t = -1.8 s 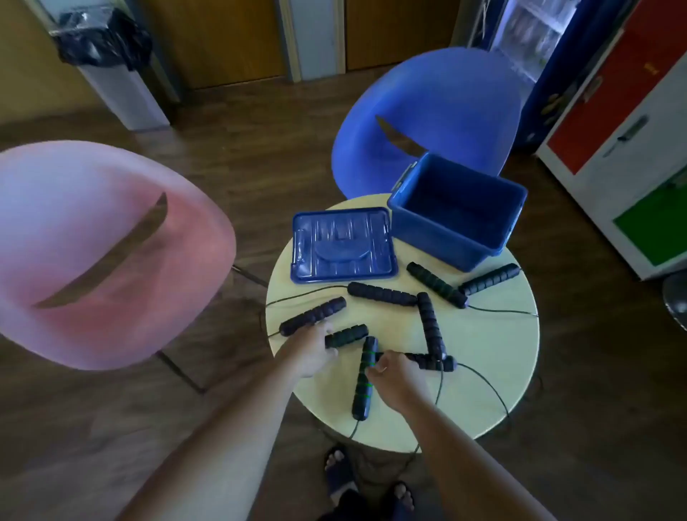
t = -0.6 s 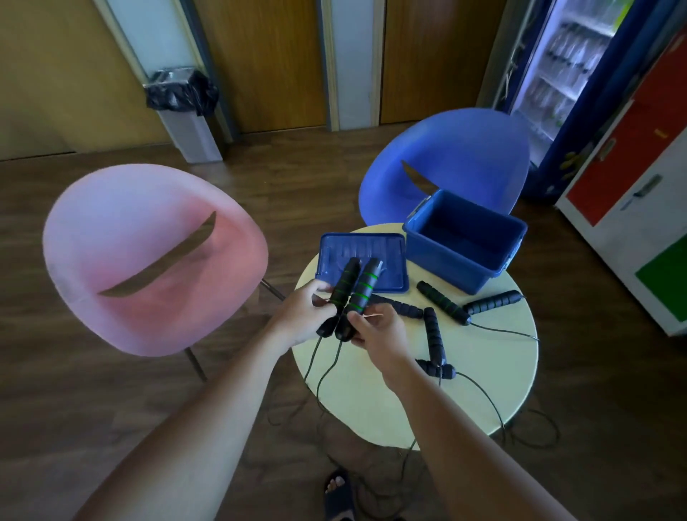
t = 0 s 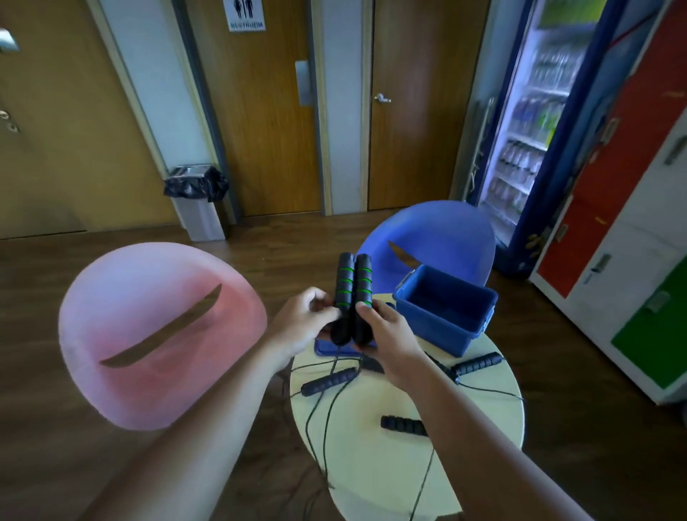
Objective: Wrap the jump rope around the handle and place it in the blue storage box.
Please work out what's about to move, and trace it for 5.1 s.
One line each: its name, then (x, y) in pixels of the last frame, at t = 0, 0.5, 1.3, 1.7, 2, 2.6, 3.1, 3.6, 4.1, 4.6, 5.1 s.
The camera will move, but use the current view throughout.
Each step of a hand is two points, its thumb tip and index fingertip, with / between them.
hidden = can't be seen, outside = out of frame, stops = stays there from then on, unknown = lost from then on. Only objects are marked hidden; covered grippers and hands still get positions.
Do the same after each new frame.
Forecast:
green-striped black jump rope: (353, 298) (344, 258) (306, 143) (310, 104) (325, 94) (340, 172) (326, 85) (332, 150) (372, 112) (343, 57) (362, 126)
left hand: (337, 312)/(334, 309) (308, 267)/(334, 221) (316, 171)/(306, 171) (339, 108)/(341, 116) (350, 112)/(333, 119) (340, 132)/(355, 169) (327, 65)/(332, 101) (338, 171)/(334, 135) (340, 102)/(333, 85) (351, 80)/(324, 25) (353, 112)/(355, 78)
right hand: (359, 305)/(349, 307) (340, 268)/(336, 262) (376, 207)/(363, 217) (368, 203)/(370, 222) (375, 222)/(376, 233) (424, 119)/(423, 132) (384, 168)/(375, 182) (408, 111)/(405, 127) (444, 130)/(428, 129) (393, 147)/(387, 155) (420, 57)/(417, 62)

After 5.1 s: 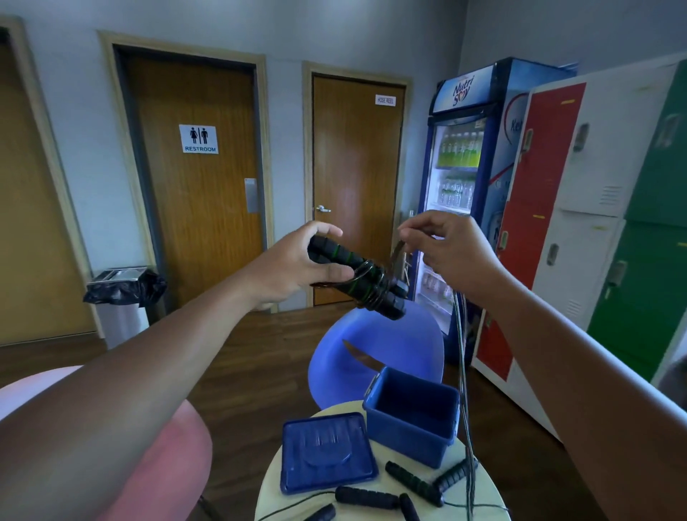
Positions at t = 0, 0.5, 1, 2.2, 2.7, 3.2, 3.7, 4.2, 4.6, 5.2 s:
green-striped black jump rope: (360, 276) (360, 238) (330, 221) (320, 216) (351, 289) (376, 285) (352, 257) (338, 310) (342, 304) (336, 320)
left hand: (358, 271)/(348, 238) (338, 220)/(336, 218) (335, 227)/(318, 194) (301, 189)/(289, 189) (342, 254)/(332, 255) (326, 228)/(343, 257) (321, 232)/(325, 251) (337, 281)/(319, 276) (332, 252)/(340, 253) (334, 272)/(340, 259)
right hand: (401, 229)/(399, 232) (390, 264)/(379, 277) (360, 293)/(370, 311) (345, 291)/(337, 304) (367, 254)/(379, 267) (371, 260)/(372, 274) (355, 308)/(346, 322) (348, 290)/(352, 296) (338, 255)/(343, 259) (347, 244)/(356, 267)

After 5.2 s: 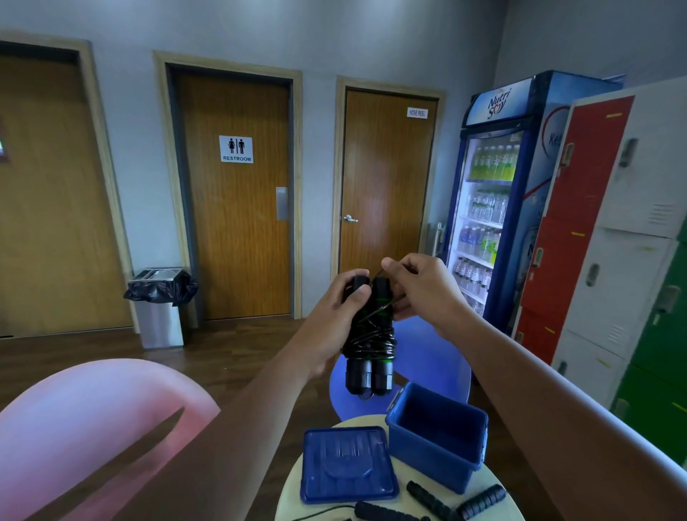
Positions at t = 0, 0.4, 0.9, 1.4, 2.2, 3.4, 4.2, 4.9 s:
green-striped black jump rope: (369, 333) (371, 334) (358, 314) (355, 317) (389, 303) (381, 321) (376, 315) (338, 320)
left hand: (369, 285)/(375, 273) (370, 285)/(367, 272) (348, 256)/(342, 253) (356, 247)/(358, 265) (373, 266)/(380, 284) (371, 282)/(381, 294) (364, 276)/(378, 303) (330, 280)/(348, 304)
right hand: (383, 259)/(390, 281) (384, 265)/(394, 284) (371, 299)/(371, 314) (371, 274)/(352, 289) (410, 263)/(382, 273) (406, 283)/(389, 291) (400, 286)/(385, 300) (365, 287)/(354, 307)

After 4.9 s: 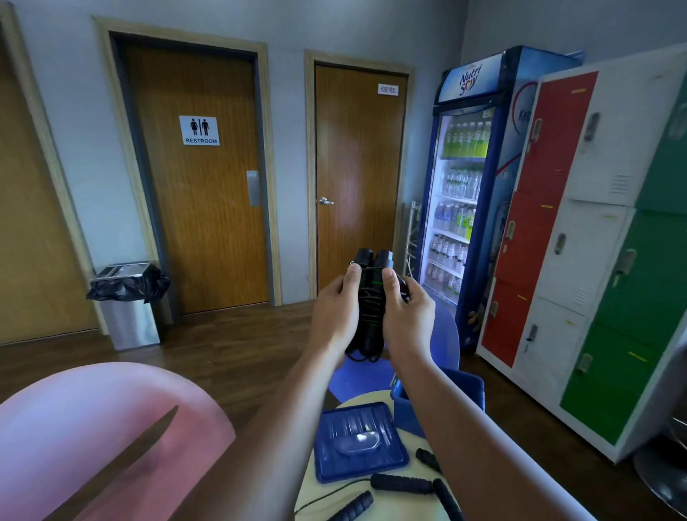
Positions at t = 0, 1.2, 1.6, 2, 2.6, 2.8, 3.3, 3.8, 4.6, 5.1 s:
green-striped black jump rope: (370, 304) (452, 319) (460, 334) (471, 345) (450, 388) (453, 402) (458, 414) (447, 408) stops
left hand: (355, 263)/(373, 287) (423, 292)/(426, 323) (435, 309)/(434, 334) (478, 362)/(471, 332) (461, 398)/(437, 383) (466, 410)/(437, 397) (465, 417)/(450, 417) (457, 394)/(438, 386) (435, 469)/(431, 466) outside
right hand: (391, 269)/(380, 289) (486, 310)/(481, 316) (489, 323)/(489, 332) (484, 329)/(475, 340) (480, 398)/(483, 401) (481, 407)/(480, 406) (481, 406)/(480, 404) (488, 395)/(487, 399) (484, 471)/(482, 480) outside

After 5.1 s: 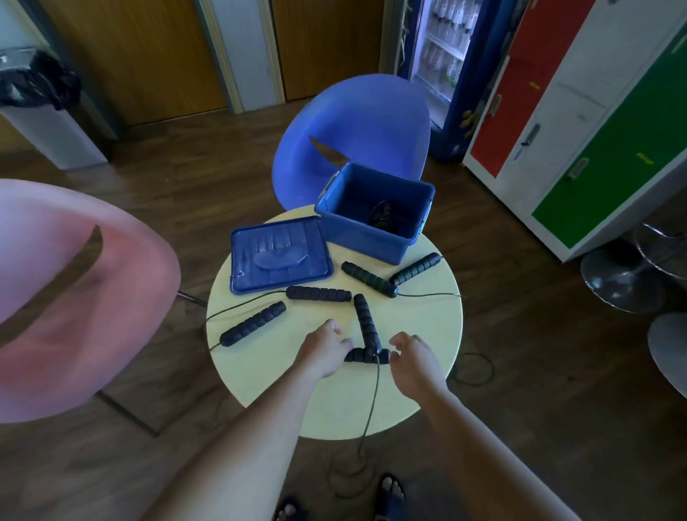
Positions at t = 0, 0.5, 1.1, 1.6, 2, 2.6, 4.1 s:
black jump rope: (367, 339) (370, 339) (363, 275) (307, 140) (280, 55) outside outside
left hand: (352, 338)/(342, 334) (379, 322)/(366, 307) (354, 286)/(335, 263) (292, 153)/(272, 111) (245, 24)/outside outside outside
right hand: (397, 349)/(392, 339) (385, 359)/(383, 337) (397, 294)/(392, 297) (326, 173)/(324, 160) (273, 74)/(307, 68) (267, 18)/outside outside

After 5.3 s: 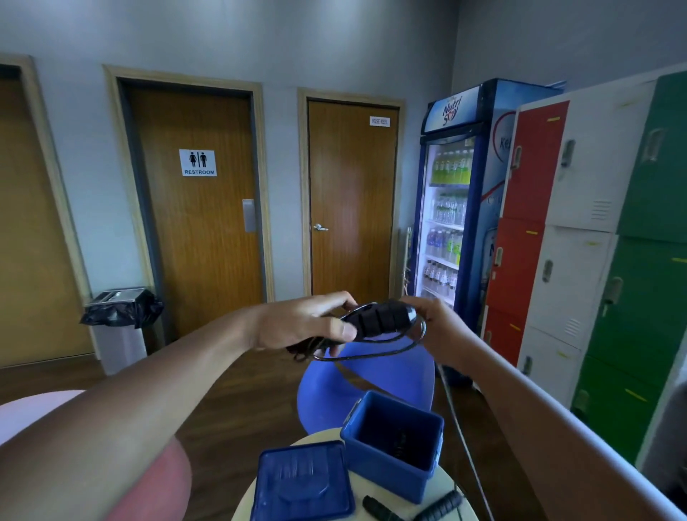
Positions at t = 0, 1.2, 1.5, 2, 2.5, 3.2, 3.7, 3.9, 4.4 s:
black jump rope: (360, 327) (360, 320) (372, 282) (316, 223) (383, 295) (324, 260) (370, 292) (354, 223) (330, 292)
left hand: (359, 331)/(360, 329) (352, 333)/(352, 309) (354, 309)/(362, 278) (309, 239)/(301, 213) (355, 311)/(363, 294) (318, 272)/(309, 247) (344, 281)/(344, 275) (334, 211)/(347, 221) (330, 291)/(309, 279)
right hand: (393, 319)/(385, 326) (403, 269)/(395, 272) (392, 303)/(392, 307) (374, 312)/(369, 318) (396, 261)/(392, 267) (365, 293)/(365, 303) (382, 294)/(381, 287) (362, 282)/(349, 284) (379, 262)/(374, 271)

